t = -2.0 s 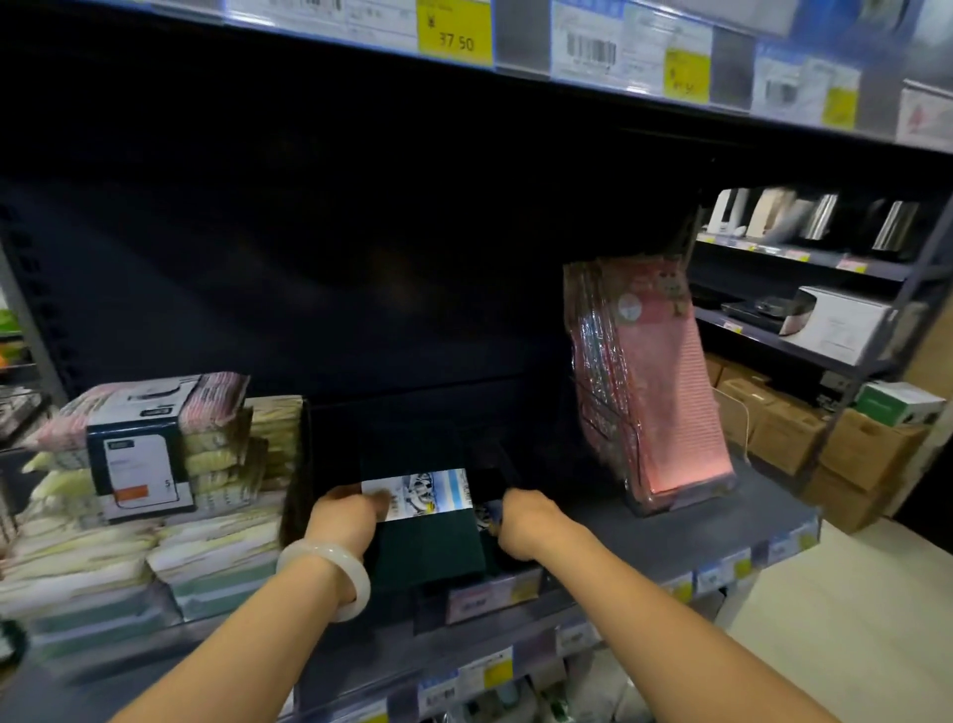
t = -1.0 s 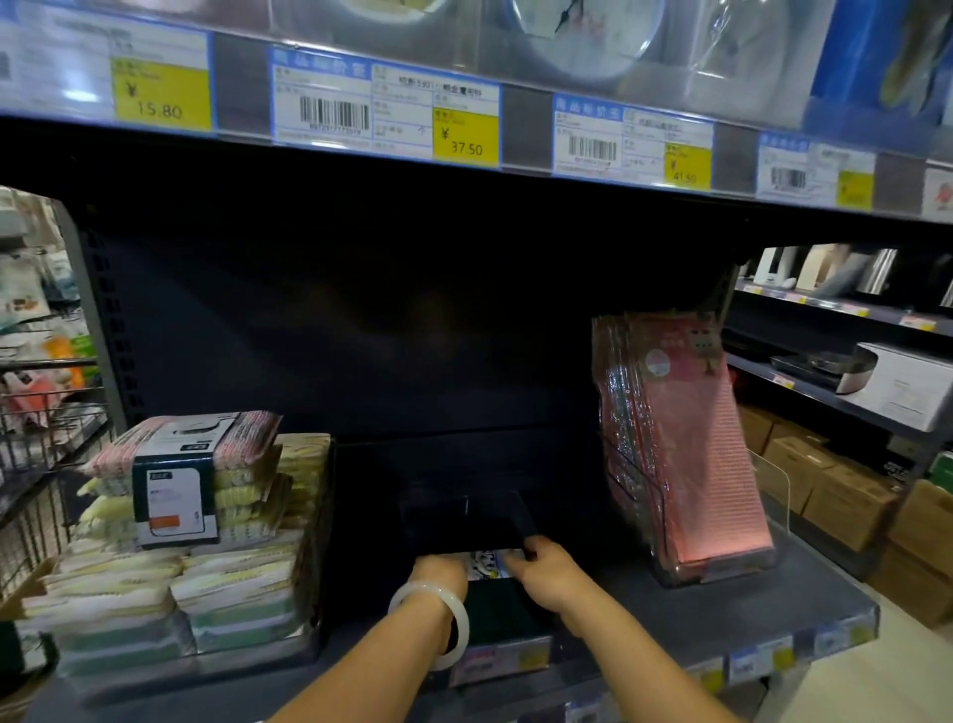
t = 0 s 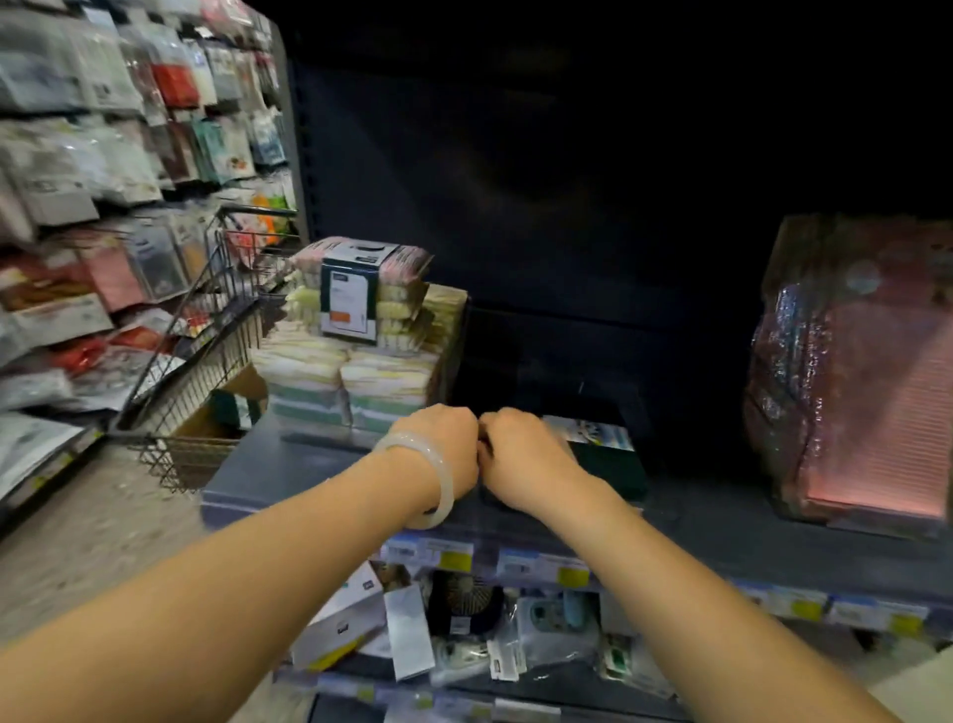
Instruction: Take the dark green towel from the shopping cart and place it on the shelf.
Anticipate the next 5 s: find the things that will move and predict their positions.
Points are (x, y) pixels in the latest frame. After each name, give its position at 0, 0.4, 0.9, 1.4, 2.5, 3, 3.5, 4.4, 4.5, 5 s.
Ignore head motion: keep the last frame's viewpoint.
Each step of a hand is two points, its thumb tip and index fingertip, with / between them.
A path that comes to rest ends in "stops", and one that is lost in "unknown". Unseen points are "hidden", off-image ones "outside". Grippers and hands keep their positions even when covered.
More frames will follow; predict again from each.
dark green towel with paper band: (231, 410) (231, 410) (231, 410) (231, 410) (238, 404) (244, 431) (245, 418) (242, 400) (240, 393) (166, 387)
dark green towel with paper band: hidden (281, 416) (281, 416) (281, 416) (281, 416) (281, 416) (284, 413) (282, 396) (278, 388) (198, 383)
left hand: (460, 444)/(459, 442) (174, 526)/(181, 463) outside (34, 415)/(55, 390) (202, 384)/(216, 380) (217, 390)/(220, 388) (231, 379)/(226, 385) (223, 364)/(224, 368) (217, 357)/(216, 361) (109, 362)/(116, 363)
right hand: (475, 439)/(477, 436) (193, 528)/(204, 489) (44, 501)/(67, 467) (118, 389)/(133, 377) (258, 398)/(267, 401) (230, 413)/(231, 425) (270, 403)/(272, 412) (280, 385)/(283, 386) (277, 377)/(279, 376) (187, 381)/(189, 376)

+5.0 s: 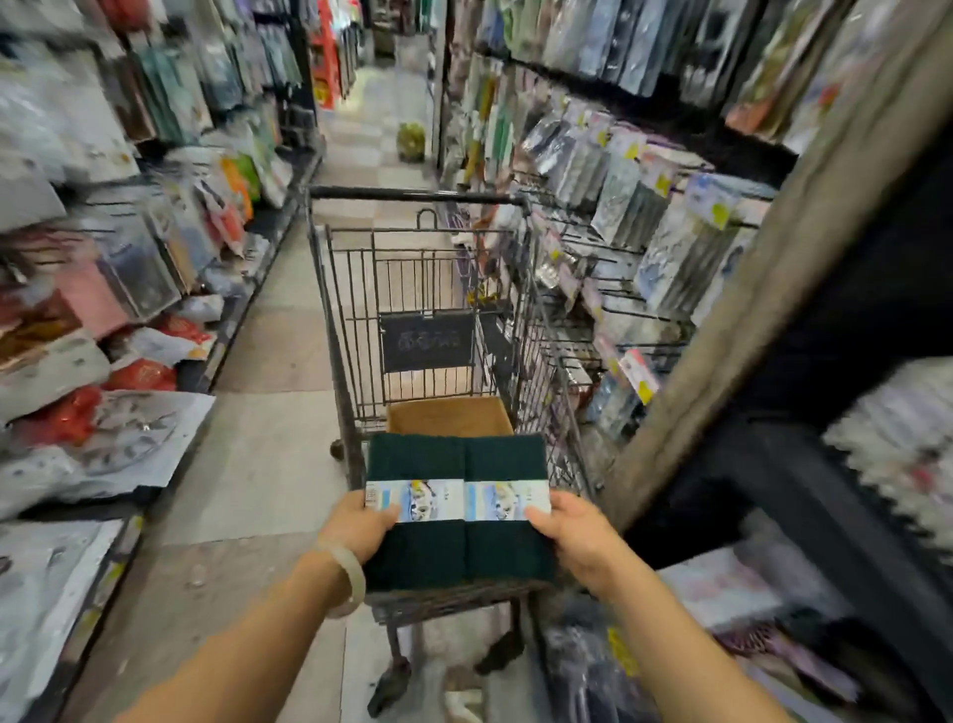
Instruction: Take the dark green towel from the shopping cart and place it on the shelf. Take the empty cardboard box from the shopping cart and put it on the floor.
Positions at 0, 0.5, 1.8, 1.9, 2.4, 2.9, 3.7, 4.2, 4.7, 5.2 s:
dark green towel with paper band: (417, 507) (578, 599) outside outside outside outside outside outside outside outside
dark green towel with paper band: (508, 505) (755, 646) outside outside outside outside outside stops
left hand: (397, 513)/(401, 509) (538, 575)/(540, 563) outside outside outside outside outside outside outside outside
right hand: (523, 515)/(514, 505) (779, 636)/(765, 622) outside outside outside outside outside outside outside outside

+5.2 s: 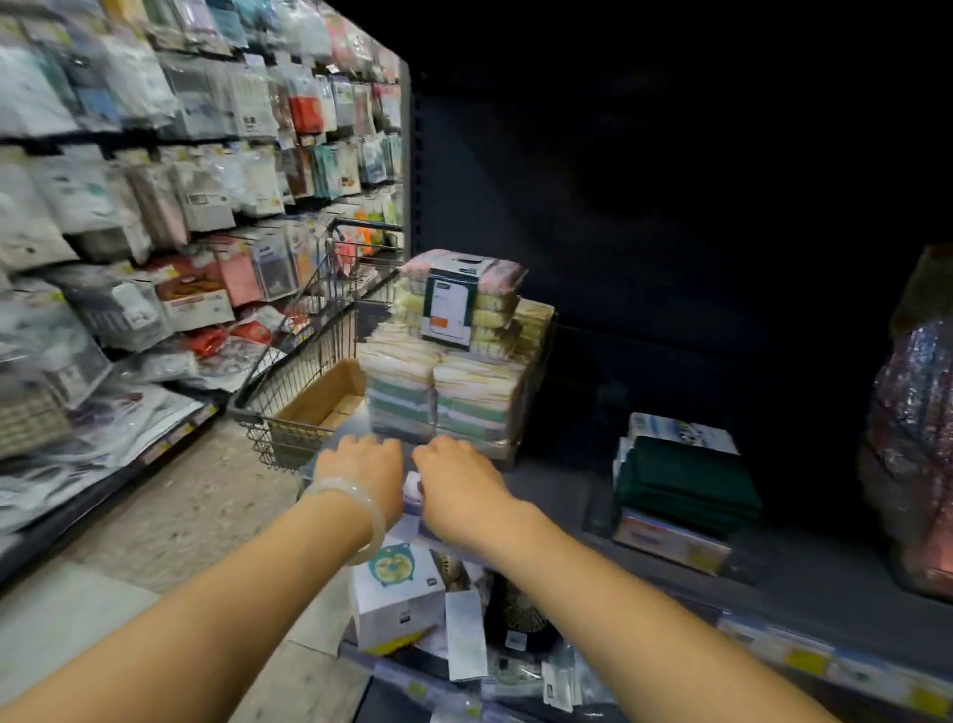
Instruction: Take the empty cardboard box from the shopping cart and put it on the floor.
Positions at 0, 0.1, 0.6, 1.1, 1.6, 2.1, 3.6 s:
open brown cardboard box: (320, 413) (320, 413) (320, 413) (320, 413) (320, 413) (327, 370) (334, 337)
left hand: (392, 478)/(390, 449) (341, 484)/(338, 447) (88, 529)/(102, 471) (95, 453)/(111, 421) (200, 372)/(215, 358) (290, 355)/(298, 350) (288, 319)/(288, 325)
right hand: (428, 486)/(423, 460) (373, 496)/(370, 464) (124, 514)/(142, 473) (135, 438)/(148, 420) (259, 371)/(270, 363) (351, 372)/(366, 372) (381, 335)/(390, 340)

